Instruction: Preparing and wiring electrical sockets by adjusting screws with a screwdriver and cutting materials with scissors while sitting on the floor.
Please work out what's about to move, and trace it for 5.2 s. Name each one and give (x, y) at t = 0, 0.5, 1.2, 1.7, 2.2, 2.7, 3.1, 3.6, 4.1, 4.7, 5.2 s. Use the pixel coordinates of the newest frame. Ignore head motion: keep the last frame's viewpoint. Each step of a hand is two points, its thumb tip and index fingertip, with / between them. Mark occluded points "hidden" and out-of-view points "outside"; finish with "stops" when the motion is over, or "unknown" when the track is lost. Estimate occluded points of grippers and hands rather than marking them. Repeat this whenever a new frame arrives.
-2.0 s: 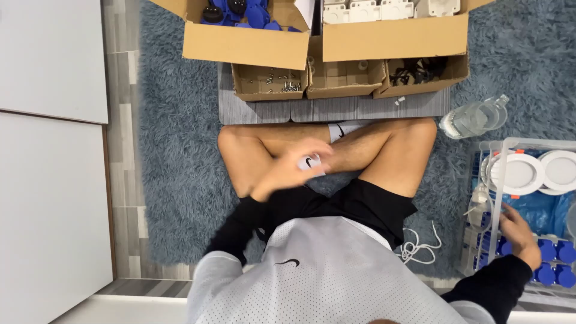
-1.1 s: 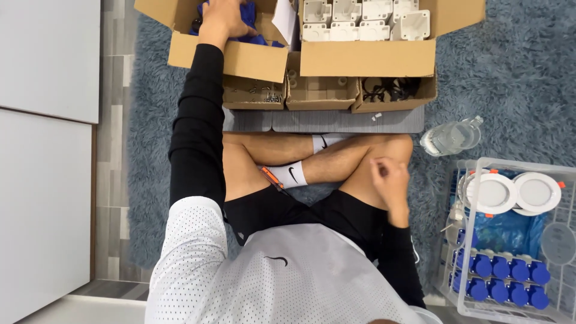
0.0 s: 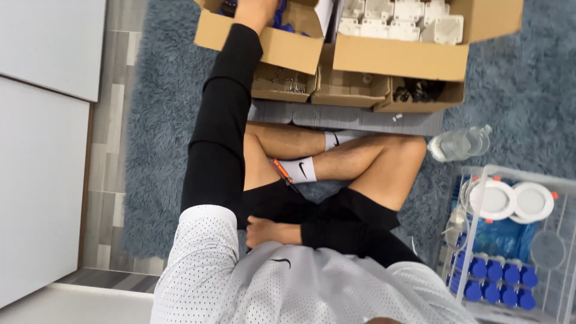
blue socket with black terminal back: hidden (286, 16) (319, 126) (324, 123) (324, 117) (323, 121) (324, 123) (326, 123) (332, 124) stops
right hand: (252, 243)/(257, 242) (257, 214)/(261, 211) (271, 231)/(273, 232) (251, 239)/(251, 240) (250, 236)/(251, 239) (250, 232)/(252, 236) (247, 234)/(251, 236) (264, 240)/(260, 234) (419, 109)/(419, 106) (407, 97)/(416, 105) (418, 131)/(423, 119)

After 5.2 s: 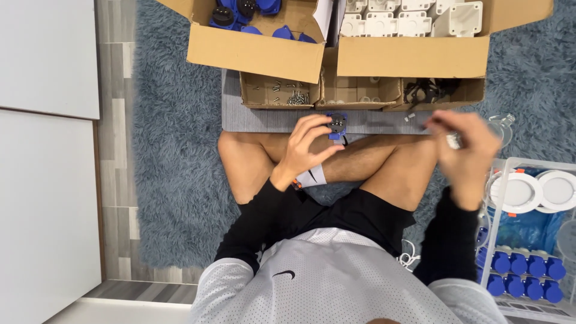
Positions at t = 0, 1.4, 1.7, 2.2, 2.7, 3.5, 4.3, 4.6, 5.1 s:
black rubber gasket: (428, 123) (344, 153) (345, 149) (340, 126) (338, 121) (339, 123) (335, 120) stops
left hand: (342, 147)/(331, 132) (338, 154)/(341, 153) (337, 152)/(340, 153) (326, 132)/(334, 135) (325, 126)/(331, 129) (330, 128)/(332, 129) (340, 138)/(326, 110) stops
right hand: (432, 126)/(438, 112) (354, 156)/(354, 154) (355, 153)/(355, 150) (352, 133)/(350, 132) (349, 126)/(348, 126) (349, 129)/(347, 128) (347, 130)/(346, 128) (346, 133)/(344, 131) (346, 135)/(344, 134)

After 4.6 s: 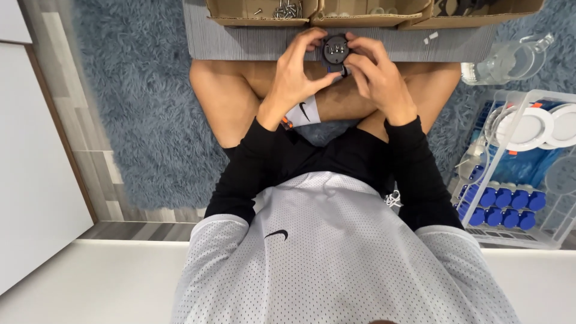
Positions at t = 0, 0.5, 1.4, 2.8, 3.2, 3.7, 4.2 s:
blue socket with black terminal back: (336, 51) (334, 52) (345, 79) (339, 87) (334, 86) (318, 95) (302, 92)
black rubber gasket: (336, 50) (335, 51) (344, 80) (338, 89) (332, 87) (319, 92) (304, 89)
left hand: (338, 75)/(323, 33) (338, 75)/(324, 39) (343, 93)/(342, 61) (331, 104)/(333, 65) (326, 106)/(326, 65) (324, 121)/(317, 72) (308, 116)/(295, 73)
right hand: (349, 66)/(347, 63) (349, 68)/(347, 67) (357, 67)/(357, 59) (353, 78)/(350, 72) (349, 77)/(346, 72) outside outside

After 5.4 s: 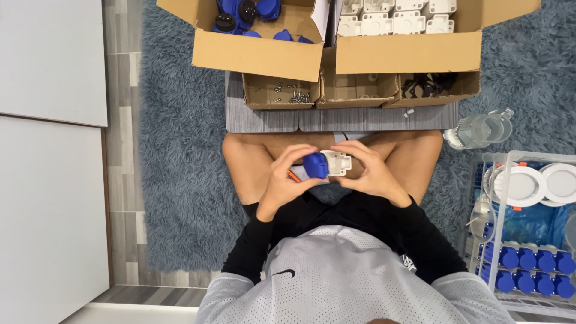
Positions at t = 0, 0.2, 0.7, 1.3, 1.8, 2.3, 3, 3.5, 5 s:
blue socket with black terminal back: (316, 166) (327, 167) (331, 167) (316, 171) (303, 166) (305, 169) (308, 170) (309, 172) (304, 169)
white plastic socket housing: (337, 163) (339, 163) (341, 164) (317, 159) (309, 155) (311, 160) stops
left hand: (326, 182)/(314, 148) (334, 181)/(328, 152) (337, 180)/(332, 153) (326, 174)/(323, 145) (312, 166)/(308, 147) (314, 166)/(313, 151) (318, 168)/(317, 153) (318, 170)/(317, 155) (310, 162)/(312, 151)
right hand: (335, 178)/(332, 149) (337, 179)/(335, 149) (337, 177)/(336, 152) (324, 181)/(319, 158) (333, 89)/(337, 90) (328, 98)/(329, 91) (326, 86)/(330, 80) (328, 88)/(343, 96) (330, 171)/(327, 162)

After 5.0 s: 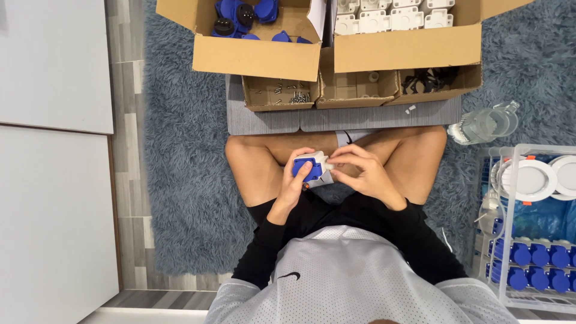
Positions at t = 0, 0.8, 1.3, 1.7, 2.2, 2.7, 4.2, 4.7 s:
blue socket with black terminal back: (306, 169) (318, 173) (333, 180) (325, 174) (309, 159) (325, 130) (333, 120) (333, 121)
white plastic socket housing: (315, 161) (320, 161) (329, 165) (325, 162) (316, 154) (328, 127) stops
orange-handled screwdriver: hidden (289, 173) (289, 173) (289, 173) hidden hidden (329, 91) (363, 88)
left hand: (311, 162)/(314, 151) (330, 172)/(322, 154) (346, 182)/(331, 157) (337, 176)/(325, 155) (328, 169)/(312, 143) (338, 144)/(323, 114) (344, 134)/(333, 108) (292, 102)/(279, 86)
right hand: (332, 171)/(329, 162) (332, 164)/(333, 160) (342, 156)/(336, 166) (340, 157)/(339, 173) (300, 192)/(299, 184) (292, 183)/(293, 175) (320, 93)/(333, 79) (375, 83)/(395, 68)

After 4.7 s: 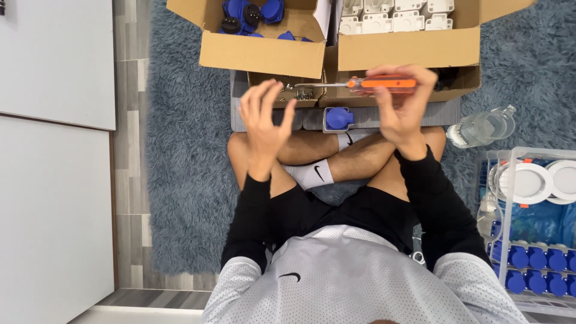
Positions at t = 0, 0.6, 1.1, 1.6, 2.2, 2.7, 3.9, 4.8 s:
orange-handled screwdriver: (369, 84) (379, 83) (384, 82) (385, 83) (405, 83) (409, 70) (377, 69) (366, 67)
small metal screw: (289, 86) (288, 87) (290, 85) (290, 88) (313, 105) (345, 105) stops
left hand: (296, 100)/(284, 83) (288, 93)/(287, 84) (287, 92)/(286, 83) (290, 92)/(288, 86) (311, 107)/(310, 101) (344, 125)/(336, 106) stops
right hand: (380, 81)/(399, 67) (397, 80)/(420, 69) (402, 80)/(424, 66) (402, 82)/(425, 68) (405, 87)/(450, 43) (415, 66)/(459, 37) (376, 78)/(398, 36) (381, 81)/(366, 31)

